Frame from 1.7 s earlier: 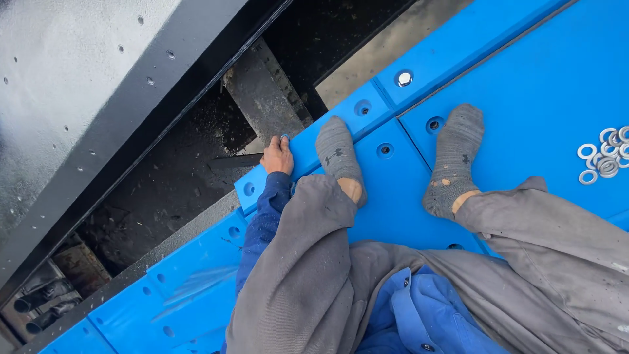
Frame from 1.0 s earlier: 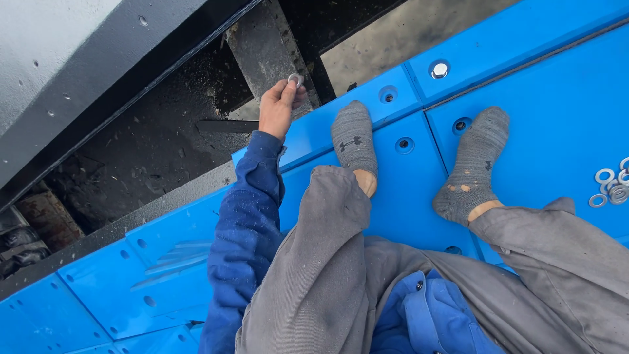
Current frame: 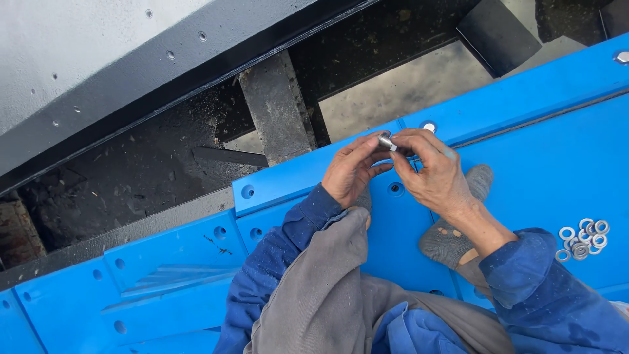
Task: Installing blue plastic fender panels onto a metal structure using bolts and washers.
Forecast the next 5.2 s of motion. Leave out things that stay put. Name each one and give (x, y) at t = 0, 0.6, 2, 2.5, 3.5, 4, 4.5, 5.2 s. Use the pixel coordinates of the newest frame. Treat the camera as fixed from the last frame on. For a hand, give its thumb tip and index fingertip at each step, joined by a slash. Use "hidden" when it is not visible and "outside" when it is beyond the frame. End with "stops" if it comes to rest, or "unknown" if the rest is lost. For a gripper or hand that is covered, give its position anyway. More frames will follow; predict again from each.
silver flat washer: (384, 139) (422, 125) hidden hidden hidden hidden hidden hidden
silver hex bolt: (388, 145) (417, 123) (379, 141) (380, 141) (382, 141) (379, 144) (380, 143) hidden
left hand: (370, 141)/(385, 137) (321, 139)/(316, 135) (324, 152)/(314, 144) (324, 151)/(314, 145) (323, 151)/(312, 144) (324, 153)/(313, 145) (322, 150)/(311, 145) (331, 180)/(316, 142)
right hand: (392, 158)/(393, 144) (431, 126)/(427, 117) (387, 139)/(380, 137) (384, 141)/(385, 137) (384, 145)/(393, 139) (391, 141)/(386, 136) (381, 144)/(392, 139) (385, 145)/(380, 136)

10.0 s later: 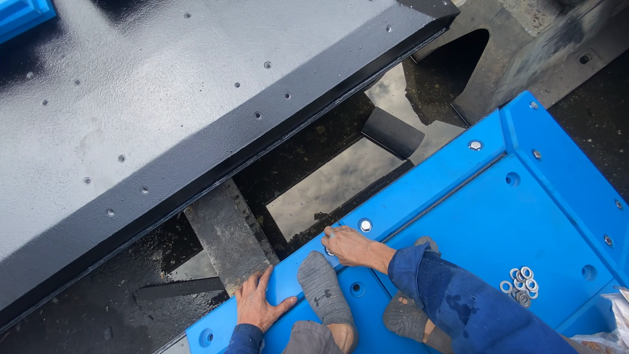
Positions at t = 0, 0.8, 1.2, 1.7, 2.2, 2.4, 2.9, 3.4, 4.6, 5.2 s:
left hand: (296, 300)/(270, 268) (293, 300)/(268, 268) (293, 301)/(267, 266) (294, 301)/(268, 265) (296, 302)/(269, 265) (297, 302)/(269, 267) (291, 292)/(270, 265) (288, 284)/(266, 268) stops
right hand: (343, 250)/(329, 242) (328, 255)/(335, 240) (331, 253)/(329, 243) (326, 251)/(334, 241) (330, 258)/(342, 240) (337, 251)/(329, 241) (330, 251)/(332, 241) (330, 251)/(329, 244) (340, 247)/(325, 221) (332, 248)/(324, 246)

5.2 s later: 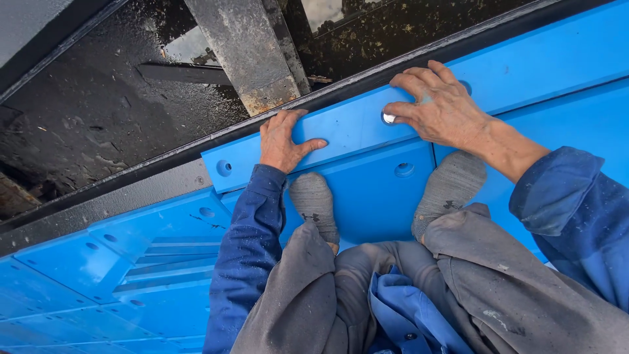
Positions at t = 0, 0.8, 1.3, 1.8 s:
left hand: (326, 147)/(306, 112) (326, 147)/(303, 113) (326, 147)/(304, 112) (262, 142)/(247, 132)
right hand: (399, 120)/(388, 112) (402, 116)/(392, 111) (392, 122)/(402, 109) (624, 196)/outside

